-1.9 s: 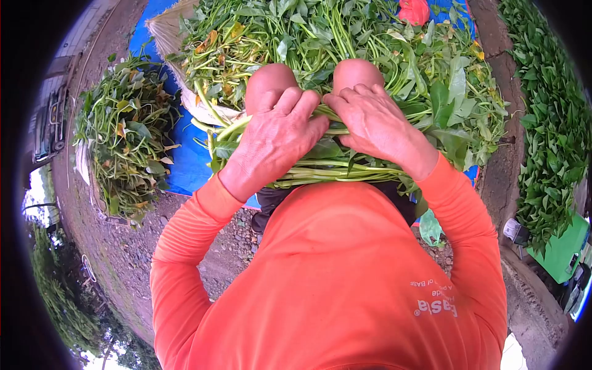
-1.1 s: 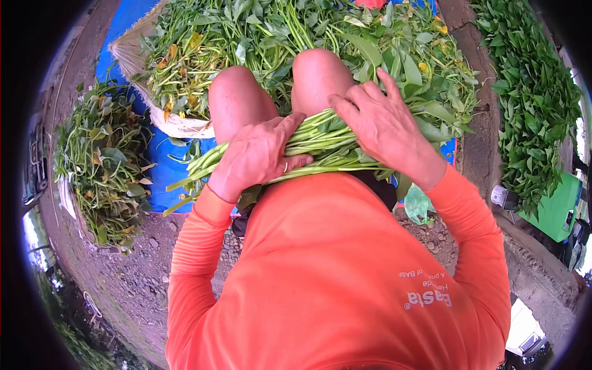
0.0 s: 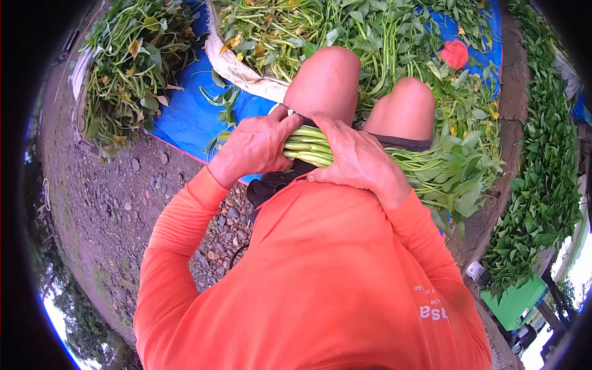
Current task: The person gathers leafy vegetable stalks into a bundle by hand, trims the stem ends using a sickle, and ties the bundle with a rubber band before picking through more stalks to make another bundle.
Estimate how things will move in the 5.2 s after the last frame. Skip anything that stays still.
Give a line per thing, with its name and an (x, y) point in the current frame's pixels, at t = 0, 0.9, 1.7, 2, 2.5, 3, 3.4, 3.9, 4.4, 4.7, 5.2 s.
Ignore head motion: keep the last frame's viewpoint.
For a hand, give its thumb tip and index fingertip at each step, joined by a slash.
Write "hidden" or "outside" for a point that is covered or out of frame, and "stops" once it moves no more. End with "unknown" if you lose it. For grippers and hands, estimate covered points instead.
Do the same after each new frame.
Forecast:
bundle of leafy green stalks: (356, 157) (358, 142) outside (317, 147) (341, 173) (338, 163) (344, 157) (347, 154) (354, 167) (344, 146) (358, 154)
left hand: (286, 158)/(299, 121) (298, 152)/(272, 120) unknown
right hand: (322, 165)/(322, 122) (336, 132)/(343, 102) unknown

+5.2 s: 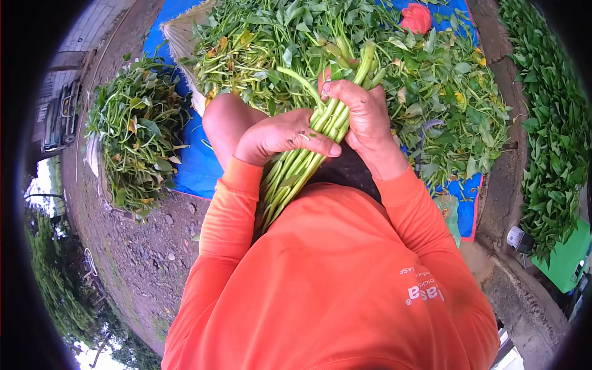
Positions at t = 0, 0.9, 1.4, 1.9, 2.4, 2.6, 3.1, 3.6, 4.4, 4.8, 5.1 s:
bundle of leafy green stalks: (301, 162) (303, 180) (264, 137) (250, 136) (188, 156) (179, 168) (165, 128) (121, 57) (192, 65) (150, 135) (139, 215)
single leafy green stalk: hidden hidden hidden hidden (373, 54) (372, 49) outside outside (270, 49) hidden hidden
left hand: (337, 153)/(332, 139) (320, 218)/(345, 185) (275, 122)/(298, 105) (258, 113)/(278, 97) (176, 139)/(188, 121) (162, 149)/(171, 128) (144, 103)/(165, 73) unknown
right hand: (330, 88)/(333, 68) (422, 88)/(420, 81) (391, 95)/(390, 90) (274, 87)/(281, 98) (366, 78)/(369, 73) (376, 63)/(380, 59) outside unknown

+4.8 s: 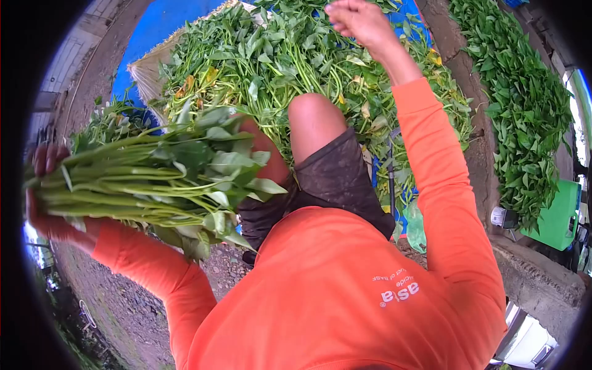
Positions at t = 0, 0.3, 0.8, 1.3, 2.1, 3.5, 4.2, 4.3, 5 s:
bundle of leafy green stalks: (139, 185) (136, 263) (142, 228) (168, 91) (173, 131) (141, 133) (135, 121) (144, 109) (192, 226)
single leafy green stalk: hidden (313, 78) (321, 41) (208, 17) (217, 51) (168, 59) (173, 119) (173, 114) hidden
left hand: (36, 196)/(39, 157) (64, 270)/(65, 258) (90, 220)/(84, 206) (186, 60)/outside (187, 106)/(211, 61) (100, 108)/(155, 13) (79, 90)/(131, 10) (95, 83)/(142, 8) (183, 218)/(235, 179)
right hand: (328, 17)/(328, 17) (319, 102)/(323, 102) (361, 52)/(357, 49) outside (382, 18)/(392, 5) (180, 10)/outside (135, 72)/(128, 35) (123, 57)/(122, 19) (193, 159)/(173, 80)

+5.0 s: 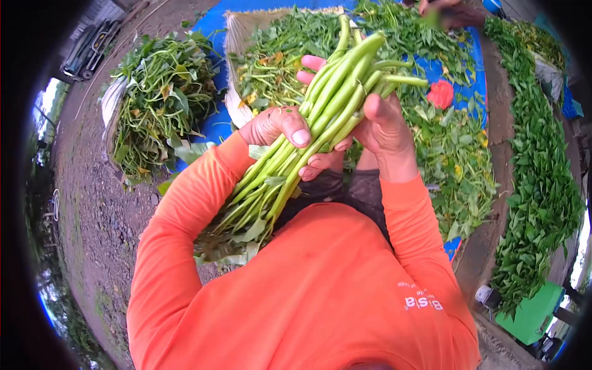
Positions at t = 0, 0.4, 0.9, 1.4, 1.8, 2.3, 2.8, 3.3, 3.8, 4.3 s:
bundle of leafy green stalks: (296, 153) (343, 162) (328, 159) (150, 83) (291, 150) (387, 177) (399, 172) (391, 170) (384, 178) (346, 152)
curved sickle with dark handle: (426, 205) (426, 205) (426, 205) (426, 205) (435, 207) (541, 201) (494, 182) (445, 207) (434, 219) (434, 219)
left hand: (305, 139)/(349, 141) (350, 138)/(376, 158) (359, 149)/(357, 136) (79, 64)/(94, 30) (308, 150)/(317, 117) (409, 185)/(412, 174) (418, 183)/(419, 175) (405, 175)/(414, 162) (409, 182)/(411, 170) (373, 154)/(373, 142)
right hand: (373, 101)/(337, 45) (370, 117)/(383, 87) (356, 105)/(371, 73) (399, 231)/(402, 232) (405, 234)/(410, 232) (453, 242)/(451, 228) (438, 227)/(442, 213) (423, 234)/(427, 231) (418, 157)/(432, 127) (423, 111)/(414, 91)

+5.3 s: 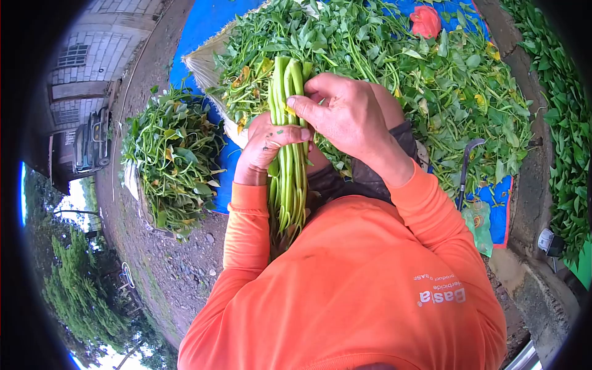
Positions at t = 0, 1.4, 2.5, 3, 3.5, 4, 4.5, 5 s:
bundle of leafy green stalks: (289, 157) (291, 158) (203, 208) (196, 185) (196, 133) (219, 116) (220, 116) (228, 119)
branched leafy green stalk: hidden hidden (363, 76) (332, 11) (309, 29) (250, 25) (247, 30) (243, 42)
left hand: (304, 132)/(306, 124) (313, 134)/(309, 119) (172, 196)/(168, 184) (183, 172)/(180, 157) (193, 111)/(199, 89) (218, 84)/(241, 49) (225, 94)/(242, 53) (219, 95)/(239, 55)
right hand: (299, 104)/(310, 102) (315, 88)/(338, 69) (368, 96)/(375, 101) (356, 8)/(357, 8) (343, 0)/outside outside outside (386, 18)/outside

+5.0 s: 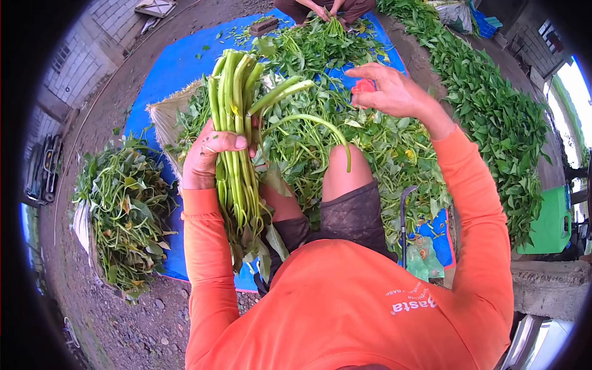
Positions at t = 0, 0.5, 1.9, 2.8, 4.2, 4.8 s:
bundle of leafy green stalks: (238, 165) (242, 161) (191, 180) (215, 162) (296, 242) (338, 237)
branched leafy green stalk: (264, 104) (255, 94) (286, 83) (223, 128) hidden hidden
left hand: (240, 141)/(252, 114) (240, 126)/(248, 106) (158, 144)/(172, 115) (179, 126)/(198, 86) (311, 244)/(311, 226) (350, 232)/(347, 225)
right hand: (357, 101)/(353, 82) (264, 119)/(270, 107) outside (200, 125)/(188, 77) (381, 180)/(395, 170) (423, 242)/(424, 242)

